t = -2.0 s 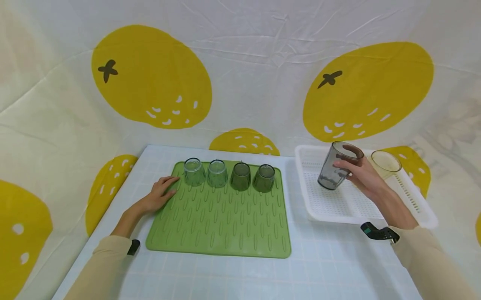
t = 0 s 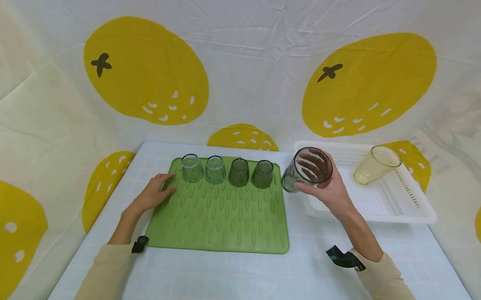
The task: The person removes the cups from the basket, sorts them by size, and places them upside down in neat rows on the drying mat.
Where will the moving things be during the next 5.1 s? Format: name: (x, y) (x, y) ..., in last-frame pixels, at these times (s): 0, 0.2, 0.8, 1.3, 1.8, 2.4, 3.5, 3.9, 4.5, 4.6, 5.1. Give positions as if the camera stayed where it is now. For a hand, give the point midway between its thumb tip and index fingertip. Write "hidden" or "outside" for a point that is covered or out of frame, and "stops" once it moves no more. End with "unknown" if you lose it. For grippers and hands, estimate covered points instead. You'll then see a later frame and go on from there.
tall gray transparent cup: (307, 169) (302, 172) (287, 179) (273, 183) (259, 186) (247, 189) (238, 186) (247, 189) (246, 184) stops
left hand: (172, 182) (174, 181) (190, 181) (213, 183) (236, 192) (243, 193) (229, 180) (228, 187) (234, 195) (234, 195) (223, 189)
right hand: (305, 169) (300, 172) (283, 180) (267, 183) (253, 186) (241, 188) (245, 195) (256, 186) (252, 176) (250, 176) (247, 174)

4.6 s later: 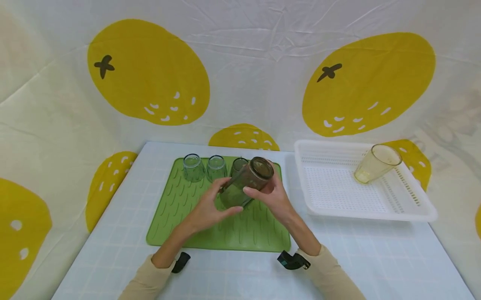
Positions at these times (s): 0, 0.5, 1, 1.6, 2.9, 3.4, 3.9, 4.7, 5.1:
tall gray transparent cup: (246, 183) (246, 182) (236, 180) (219, 183) (201, 192) (195, 199) (192, 201) stops
left hand: (235, 194) (224, 188) (204, 182) (179, 178) (171, 176) stops
right hand: (251, 175) (248, 173) (236, 171) (215, 176) (193, 187) (186, 195) (183, 198) (196, 199) (209, 197)

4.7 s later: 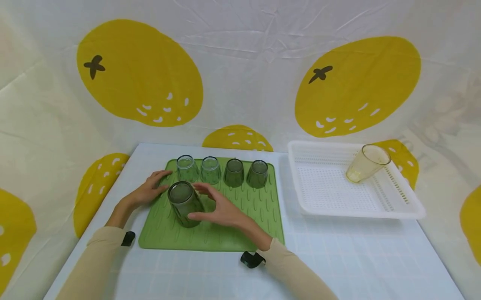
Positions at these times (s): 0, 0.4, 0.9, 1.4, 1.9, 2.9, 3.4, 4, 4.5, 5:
right hand: (190, 200) (203, 198) (223, 192) (249, 179) (277, 165) (331, 144) (358, 141) (381, 147) (382, 156) (375, 157)

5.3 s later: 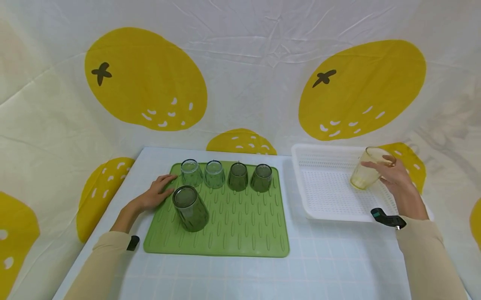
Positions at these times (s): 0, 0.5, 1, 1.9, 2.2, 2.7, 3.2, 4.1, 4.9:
tall yellow transparent cup: (372, 168) (374, 167) (373, 166) (361, 168) (357, 170) (348, 173) (331, 177) (291, 186) (273, 191)
left hand: (172, 184) (172, 184) (170, 180) (174, 168) (181, 163) (203, 165) (227, 173) (265, 192) (272, 193)
right hand: (379, 157) (380, 151) (378, 151) (364, 156) (357, 158) (345, 163) (324, 169) (284, 183) (267, 188)

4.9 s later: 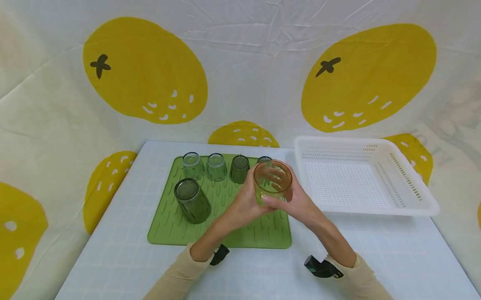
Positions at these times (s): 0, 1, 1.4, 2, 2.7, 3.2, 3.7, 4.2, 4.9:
tall yellow transparent cup: (272, 183) (262, 184) (264, 189) (266, 187) (264, 187) (258, 190) (256, 196) (255, 199) (256, 201)
left hand: (273, 185) (253, 175) (252, 182) (257, 196) (258, 199) (256, 199) (256, 202) (255, 205) (252, 197)
right hand: (268, 180) (269, 196) (276, 192) (280, 180) (267, 176) (257, 183) (254, 189) (252, 194) (265, 187)

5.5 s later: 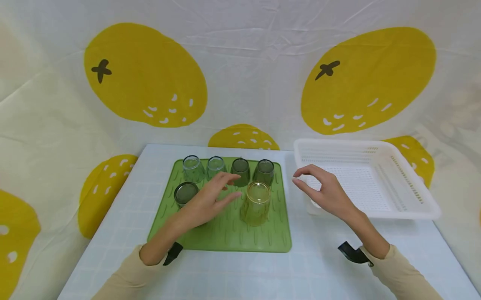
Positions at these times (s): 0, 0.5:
left hand: (239, 188) (214, 182)
right hand: (295, 182) (315, 177)

